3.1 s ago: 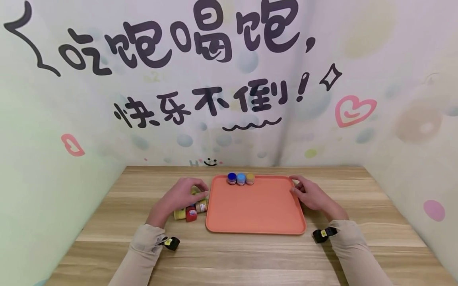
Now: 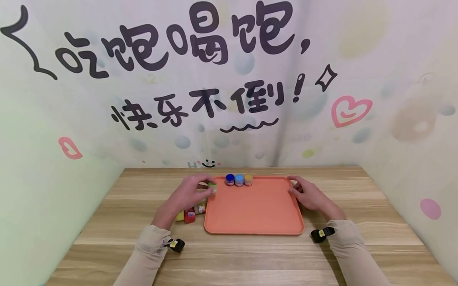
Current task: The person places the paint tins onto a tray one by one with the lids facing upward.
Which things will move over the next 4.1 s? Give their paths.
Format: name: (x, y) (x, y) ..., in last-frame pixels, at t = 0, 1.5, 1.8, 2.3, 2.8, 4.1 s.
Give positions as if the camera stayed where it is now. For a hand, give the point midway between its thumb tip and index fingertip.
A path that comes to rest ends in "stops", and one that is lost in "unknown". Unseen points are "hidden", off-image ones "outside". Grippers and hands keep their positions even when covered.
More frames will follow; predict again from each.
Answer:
green paint tin: (213, 188) (241, 180) (245, 178) (251, 175) (256, 174) (257, 176)
left hand: (215, 187) (241, 179) (246, 178) (252, 175) (258, 176) (260, 177)

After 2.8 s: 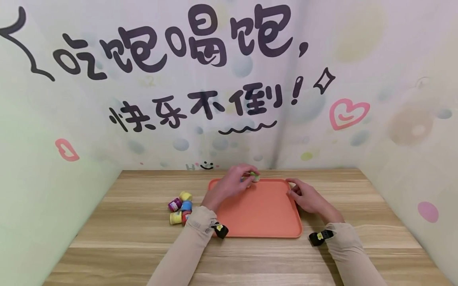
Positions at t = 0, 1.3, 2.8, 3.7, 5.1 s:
left hand: (256, 178) (258, 179) (256, 178) (236, 172) (208, 176)

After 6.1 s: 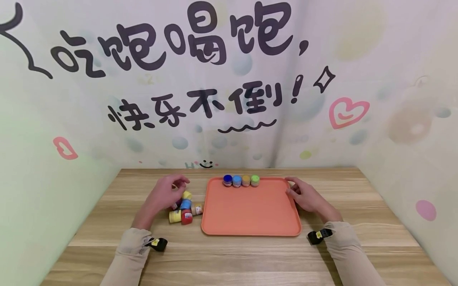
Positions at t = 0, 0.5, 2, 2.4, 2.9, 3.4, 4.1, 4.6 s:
pale yellow paint tin: (186, 195) (188, 194) (193, 191) (193, 191) (194, 188) (199, 184) (214, 182) (222, 182)
left hand: (186, 185) (187, 189) (191, 189) (191, 188) (193, 185) (199, 181) (216, 180) (225, 180)

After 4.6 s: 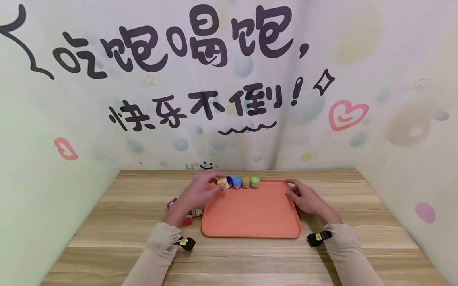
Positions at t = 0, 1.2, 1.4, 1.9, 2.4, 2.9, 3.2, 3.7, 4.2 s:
pale yellow paint tin: (223, 184) (250, 177) (253, 176) (259, 175) (264, 175) (264, 178) (264, 180) stops
left hand: (226, 181) (253, 176) (255, 175) (262, 173) (267, 174) (268, 176) stops

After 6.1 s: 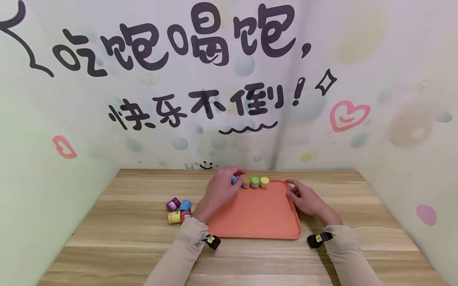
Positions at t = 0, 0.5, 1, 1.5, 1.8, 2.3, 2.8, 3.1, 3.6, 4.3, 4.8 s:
ochre paint tin: (197, 211) (197, 211) (197, 211) (197, 211) (197, 211) (197, 211) (197, 210) (197, 211) (198, 209) (201, 201) (201, 196)
left hand: (244, 175) (231, 179) (224, 183) (219, 186) (211, 190) (203, 199) (201, 209) (200, 210) (200, 209) (204, 202) (204, 196)

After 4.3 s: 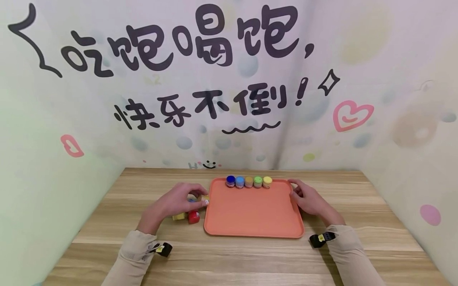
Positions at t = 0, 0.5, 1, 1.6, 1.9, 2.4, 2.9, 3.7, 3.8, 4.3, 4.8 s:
ochre paint tin: (205, 200) (205, 195) (211, 193) (219, 189) (222, 189) (227, 188) stops
left hand: (207, 200) (208, 195) (214, 194) (223, 189) (226, 189) (231, 188) stops

